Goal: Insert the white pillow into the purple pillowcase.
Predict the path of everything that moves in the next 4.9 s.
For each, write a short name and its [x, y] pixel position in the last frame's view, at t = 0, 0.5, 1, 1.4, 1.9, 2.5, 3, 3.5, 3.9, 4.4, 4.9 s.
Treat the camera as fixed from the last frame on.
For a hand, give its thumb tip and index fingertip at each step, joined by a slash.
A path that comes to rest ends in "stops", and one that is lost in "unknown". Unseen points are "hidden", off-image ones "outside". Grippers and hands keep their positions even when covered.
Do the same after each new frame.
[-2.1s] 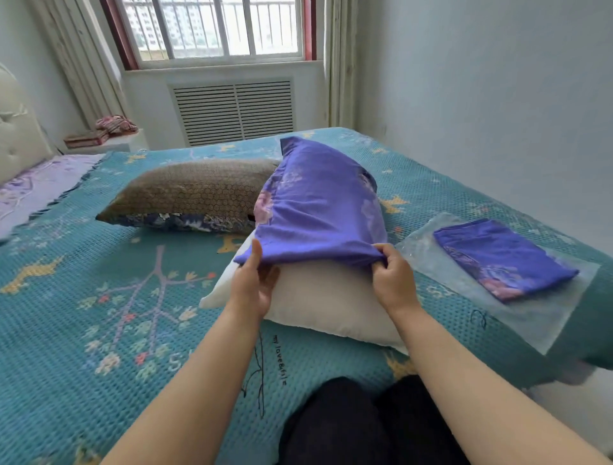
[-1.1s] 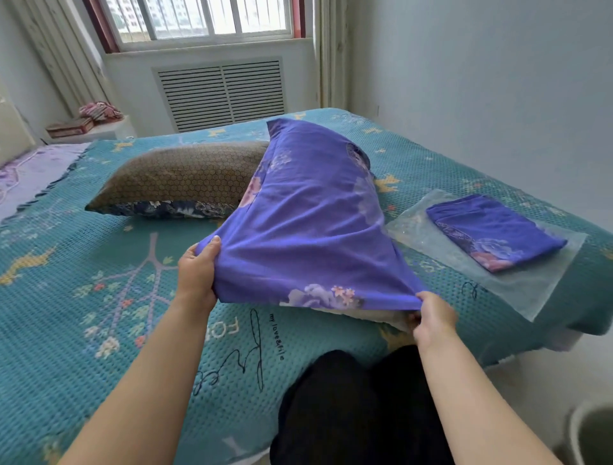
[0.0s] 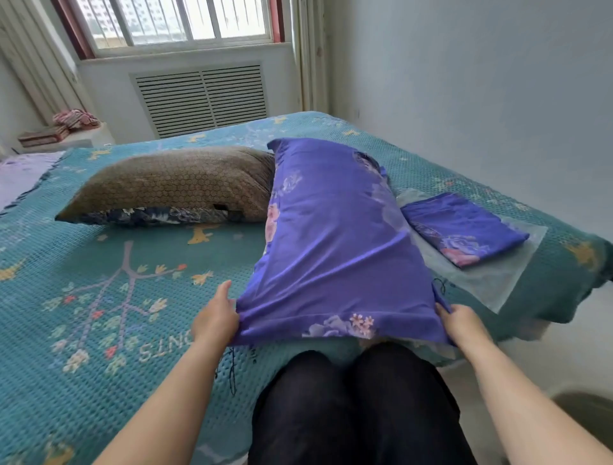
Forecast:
purple floral pillowcase: [333, 240] [335, 234] [348, 240] [364, 247] [342, 273] [343, 260] [343, 222] [289, 217] [271, 173] [301, 171] [311, 185]
white pillow: [407, 343] [382, 315] [383, 342] [388, 362] hidden hidden [326, 307] [343, 229] [277, 263] [327, 262] [323, 294]
left hand: [231, 302]/[229, 283] [346, 293]/[362, 279] [356, 307]/[336, 315] [315, 291]/[311, 298] [213, 282]/[202, 296] [311, 342]/[307, 273] [304, 288]/[313, 287] [261, 230]/[256, 204] [228, 290]/[209, 267] [276, 312]/[260, 304] [256, 269]/[256, 253]
right hand: [435, 306]/[441, 320] [429, 300]/[417, 273] [412, 307]/[403, 309] [398, 288]/[401, 348] [365, 362]/[391, 380] [352, 298]/[407, 271] [349, 225]/[362, 202] [274, 253]/[282, 212] [322, 278]/[335, 288] [370, 253]/[397, 249] [306, 271]/[313, 243]

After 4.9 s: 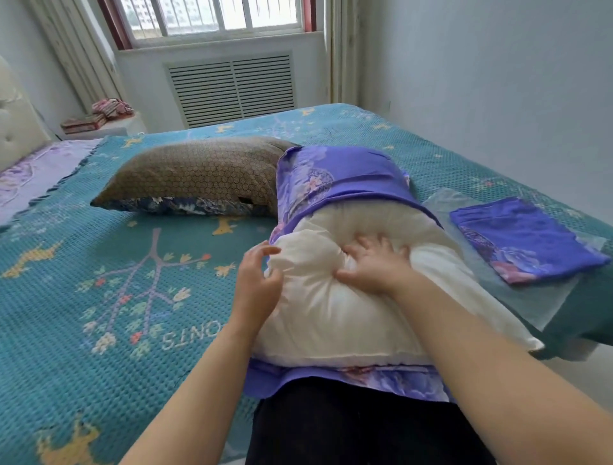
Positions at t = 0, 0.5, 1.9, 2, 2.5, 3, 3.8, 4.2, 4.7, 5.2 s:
purple floral pillowcase: [343, 180] [351, 181] [353, 205] [355, 202] [355, 205] [351, 200] [349, 203] [363, 189] [373, 309] [377, 313]
white pillow: [350, 297] [358, 301] [367, 319] [360, 320] [358, 302] [344, 301] [402, 275] [371, 272] [363, 238] [356, 233]
left hand: [281, 266]/[281, 250] [315, 208]/[317, 208] [306, 273]/[306, 281] [287, 272]/[290, 276] [273, 262]/[273, 247] [278, 279]/[273, 270] [292, 250]/[313, 270] [305, 303]/[299, 271] [313, 273]/[304, 251] [330, 293]/[326, 289]
right hand: [332, 272]/[340, 242] [338, 274]/[346, 244] [393, 261]/[420, 277] [390, 270]/[419, 282] [437, 265]/[441, 264] [361, 270]/[353, 244] [331, 296]/[343, 292] [359, 248]/[358, 243] [368, 195]/[369, 199] [371, 189]/[370, 192]

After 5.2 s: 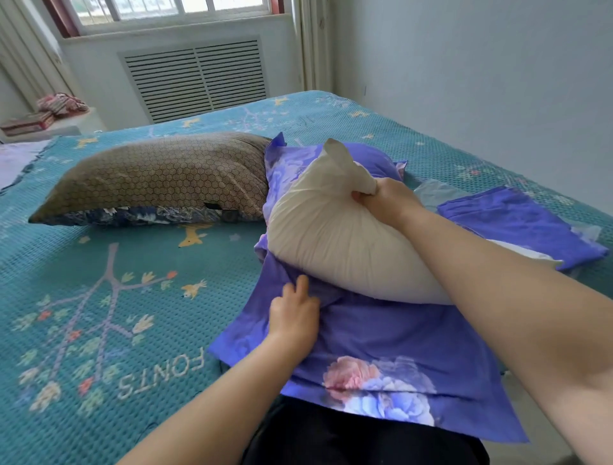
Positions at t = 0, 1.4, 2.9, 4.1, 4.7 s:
purple floral pillowcase: [369, 331] [345, 203] [338, 216] [313, 193] [358, 296]
white pillow: [340, 240] [404, 270] [400, 306] [364, 239] [362, 244]
left hand: [315, 311]/[310, 305] [304, 273]/[318, 257] [319, 339]/[339, 264] [350, 244]/[341, 212] [356, 292]/[351, 294]
right hand: [353, 189]/[353, 192] [332, 278]/[327, 287] [443, 292]/[485, 297] [391, 257]/[381, 256] [388, 278]/[384, 256]

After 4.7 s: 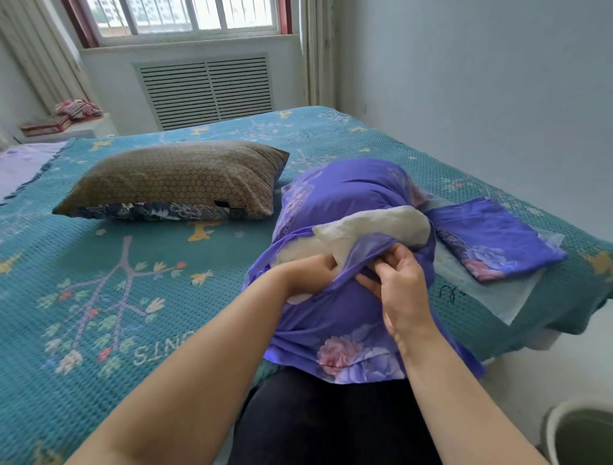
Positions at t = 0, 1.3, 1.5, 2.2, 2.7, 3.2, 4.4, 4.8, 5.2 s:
purple floral pillowcase: [345, 278] [351, 258] [350, 258] [324, 230] [331, 247] [340, 264] [341, 272] [326, 270] [309, 259]
white pillow: [350, 235] [351, 241] [350, 244] [357, 220] [357, 222] [363, 236] [373, 245] [366, 249] [380, 231]
left hand: [344, 275]/[340, 278] [322, 258]/[304, 258] [319, 248]/[294, 265] [345, 264]/[346, 239] [362, 277]/[353, 285] [402, 295]/[387, 302] [411, 296]/[396, 307] [374, 274]/[367, 294] [364, 231]/[360, 245]
right hand: [370, 262]/[366, 242] [387, 249]/[422, 231] [382, 250]/[395, 254] [396, 276]/[412, 276] [405, 333]/[405, 345] [440, 324]/[437, 314] [448, 346]/[441, 337] [406, 303]/[408, 275] [386, 307]/[395, 275]

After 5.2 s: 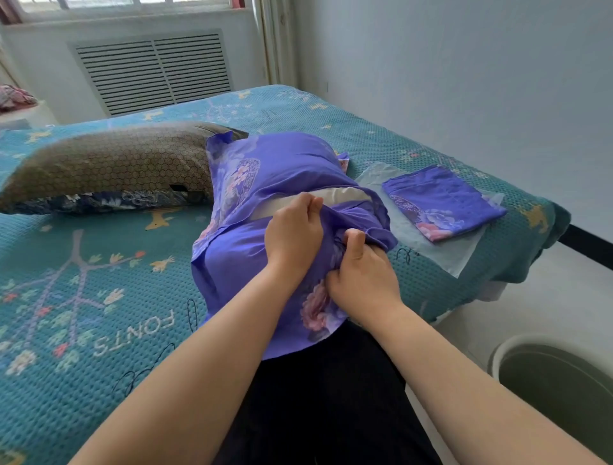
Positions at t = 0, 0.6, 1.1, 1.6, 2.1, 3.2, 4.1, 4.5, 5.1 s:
purple floral pillowcase: [263, 230] [287, 243] [299, 231] [317, 247] [295, 240] [284, 238] [293, 221] [296, 205] [287, 257]
white pillow: [330, 197] [300, 219] [292, 208] [264, 215] [281, 210] [266, 215] [288, 210] [289, 215] hidden
left hand: [314, 197]/[313, 212] [351, 219]/[344, 225] [377, 212]/[368, 203] [358, 203]/[336, 207] [230, 312]/[214, 293] [216, 290]/[217, 287] [262, 326]/[246, 281] [246, 310]/[250, 293] [223, 345]/[223, 319]
right hand: [341, 269]/[348, 238] [391, 302]/[396, 322] [393, 287]/[380, 274] [374, 274]/[394, 253] [274, 296]/[277, 276] [238, 280]/[250, 272] [257, 237]/[255, 231] [241, 247]/[265, 252] [237, 246]/[256, 219]

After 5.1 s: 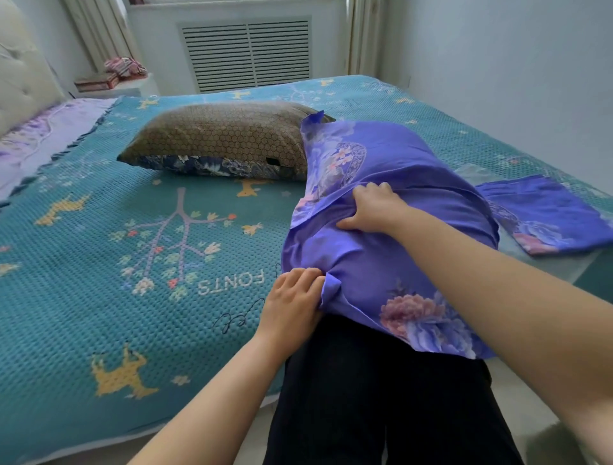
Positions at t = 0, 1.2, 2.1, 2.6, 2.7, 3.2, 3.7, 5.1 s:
purple floral pillowcase: [388, 240] [403, 239] [419, 254] [402, 249] [404, 246] [405, 251] [408, 250] [399, 252]
left hand: [317, 308]/[320, 285] [300, 258]/[311, 270] [435, 220]/[440, 179] [324, 198]/[327, 199] [353, 202]/[348, 207] [358, 192]/[351, 196] [383, 183]/[374, 185] [339, 185]/[337, 188]
right hand: [339, 221]/[358, 199] [486, 239]/[488, 247] [439, 193]/[450, 193] [499, 200]/[488, 199] [471, 196]/[464, 196] [446, 198]/[453, 210] [444, 190]/[450, 191] [445, 196]/[457, 180]

